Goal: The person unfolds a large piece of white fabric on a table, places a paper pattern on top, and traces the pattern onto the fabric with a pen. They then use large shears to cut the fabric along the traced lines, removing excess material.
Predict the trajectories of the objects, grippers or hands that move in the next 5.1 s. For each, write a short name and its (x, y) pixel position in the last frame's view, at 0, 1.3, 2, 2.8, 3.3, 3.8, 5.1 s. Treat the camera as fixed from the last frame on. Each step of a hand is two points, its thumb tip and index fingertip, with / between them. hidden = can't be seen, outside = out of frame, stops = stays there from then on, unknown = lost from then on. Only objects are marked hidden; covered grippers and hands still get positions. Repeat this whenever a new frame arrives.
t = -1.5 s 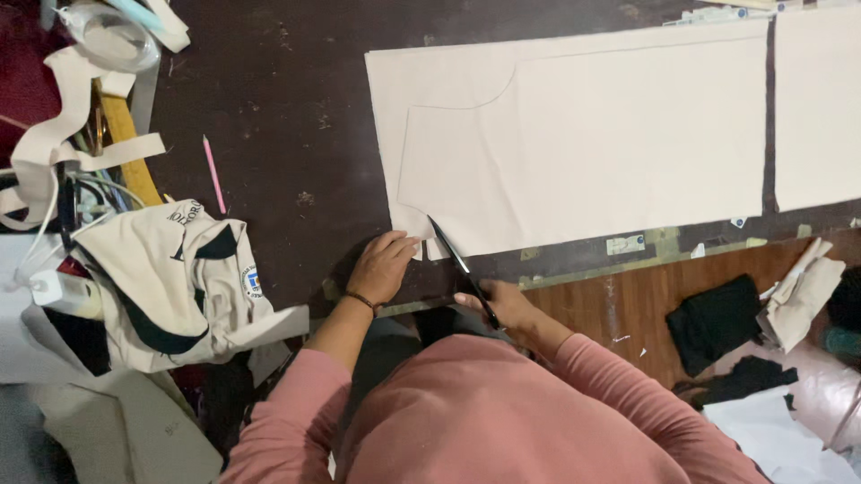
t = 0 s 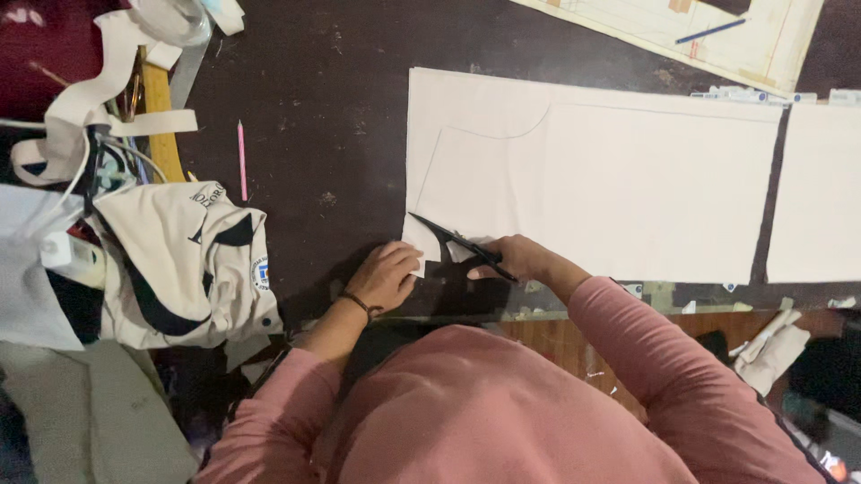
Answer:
large black shears: (464, 245) (406, 247) (417, 226) (428, 193) (445, 229) (682, 231) (816, 174)
left hand: (414, 276)/(416, 266) (406, 211)/(414, 164) (406, 214)/(417, 166) (404, 212)/(412, 167) (375, 157)/(365, 108) (510, 228)/(497, 192) (733, 215)/(728, 179)
right hand: (458, 276)/(482, 270) (378, 257)/(381, 284) (387, 238)/(391, 267) (397, 200)/(400, 230) (424, 252)/(435, 275) (661, 262)/(683, 262) (818, 198)/(824, 193)

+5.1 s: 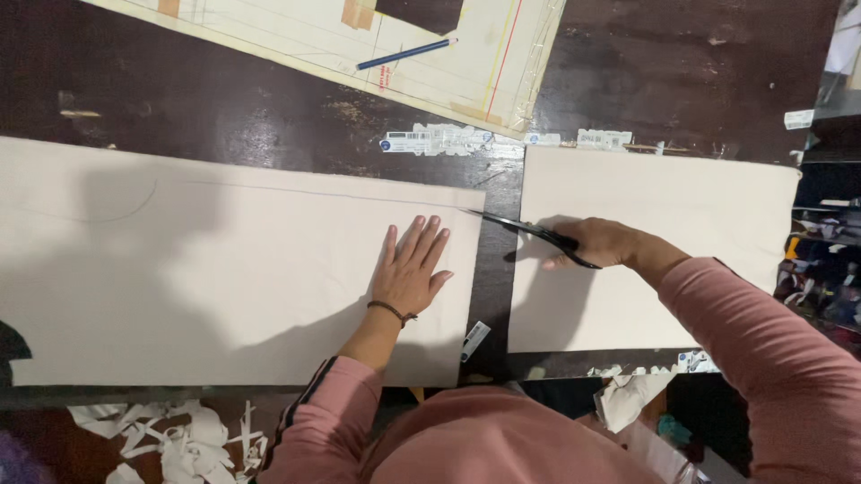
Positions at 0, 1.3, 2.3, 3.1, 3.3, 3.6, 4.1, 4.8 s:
large black shears: (535, 233) (493, 219) (455, 214) (417, 207) (403, 210) (396, 203) (353, 205) (315, 200)
left hand: (452, 275)/(447, 232) (451, 274)/(452, 234) (450, 273)/(451, 233) (448, 270)/(447, 236) (449, 272)/(447, 237) (432, 272)/(430, 249) (234, 229)/(190, 199) (237, 230)/(194, 198)
right hand: (524, 266)/(552, 254) (504, 251)/(528, 232) (467, 248)/(493, 227) (452, 227)/(446, 217) (431, 233)/(432, 221) (415, 231)/(426, 213) (355, 241)/(393, 220) (314, 244)/(355, 219)

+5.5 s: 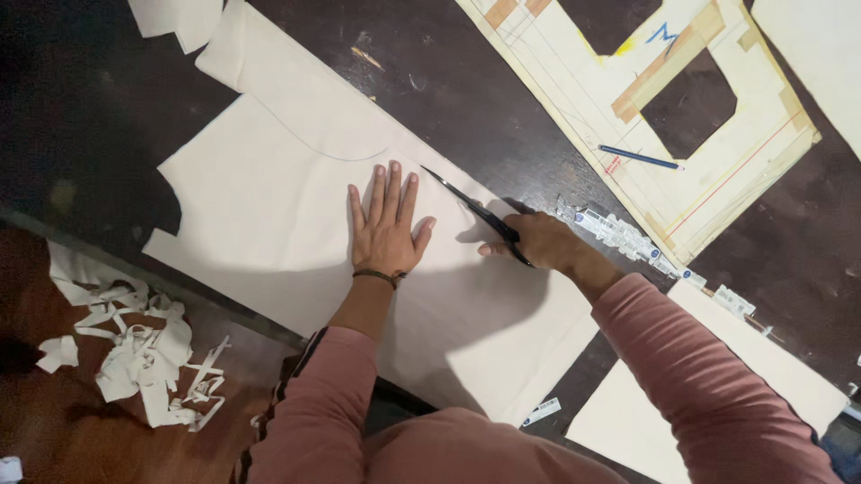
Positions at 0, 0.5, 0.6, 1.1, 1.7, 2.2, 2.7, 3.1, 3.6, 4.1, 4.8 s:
large black shears: (482, 214) (465, 198) (455, 193) (461, 136) (447, 118) (445, 129) (435, 145) (427, 159) (415, 175) (388, 187) (374, 191)
left hand: (434, 220)/(416, 173) (434, 219)/(413, 171) (435, 218)/(414, 171) (435, 213)/(416, 167) (433, 213)/(415, 169) (431, 211)/(414, 168) (429, 220)/(410, 173) (335, 195)/(316, 156) (335, 194)/(319, 155) (331, 192)/(307, 150) (336, 197)/(308, 154)
right hand: (473, 249)/(504, 244) (454, 232)/(487, 227) (446, 229)/(481, 223) (488, 172)/(497, 147) (489, 116)/(487, 95) (476, 147)/(484, 121) (467, 170)/(480, 145) (457, 189)/(473, 163) (432, 210)/(459, 191) (393, 227)/(429, 206) (398, 225)/(396, 208)

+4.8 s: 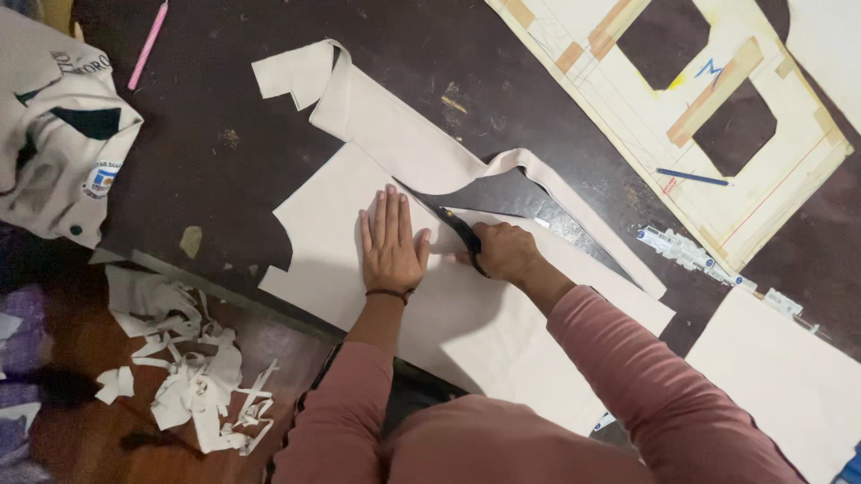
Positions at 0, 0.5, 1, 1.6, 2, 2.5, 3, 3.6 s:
large black shears: (456, 225) (431, 219) (412, 194) (412, 138) (517, 295) (631, 407) (658, 433) (632, 381)
white fabric panel with traced outline: (457, 293) (457, 293) (457, 293) (457, 293) (468, 286) (493, 308) (564, 340) (547, 337)
long white fabric offcut strip: (424, 152) (424, 152) (424, 152) (414, 98) (418, 106) stops
left hand: (430, 233)/(405, 197) (423, 242)/(403, 199) (419, 231)/(402, 196) (426, 231)/(402, 196) (317, 199)/(283, 170) (355, 232)/(345, 215) (548, 346)/(552, 308) (544, 315)/(535, 284)
right hand: (481, 254)/(475, 239) (451, 246)/(452, 236) (430, 228)/(431, 222) (418, 171)/(440, 165) (507, 339)/(527, 341) (600, 414)/(600, 435) (625, 440)/(620, 454) (605, 401)/(607, 420)

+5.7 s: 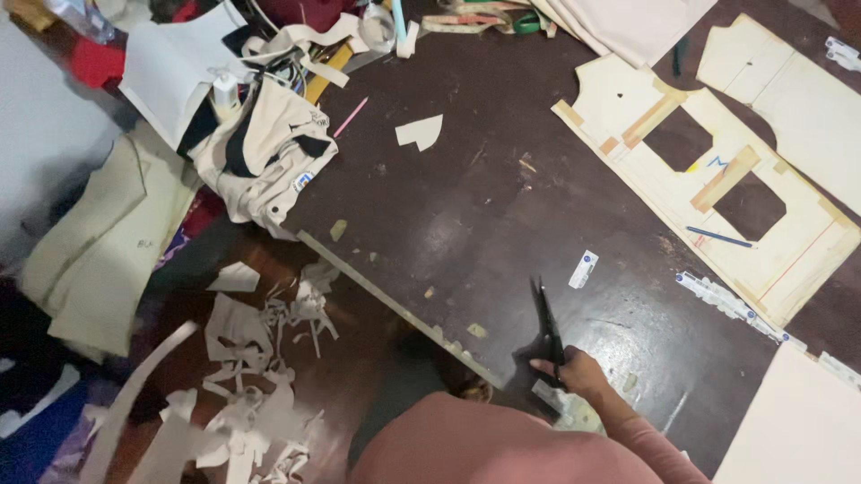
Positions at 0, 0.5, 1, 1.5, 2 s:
large black shears: (549, 333) (389, 201) hidden hidden hidden
right hand: (532, 362)/(560, 367) (375, 238)/(393, 237) (568, 366)/(575, 362) outside (711, 375)/(712, 372)

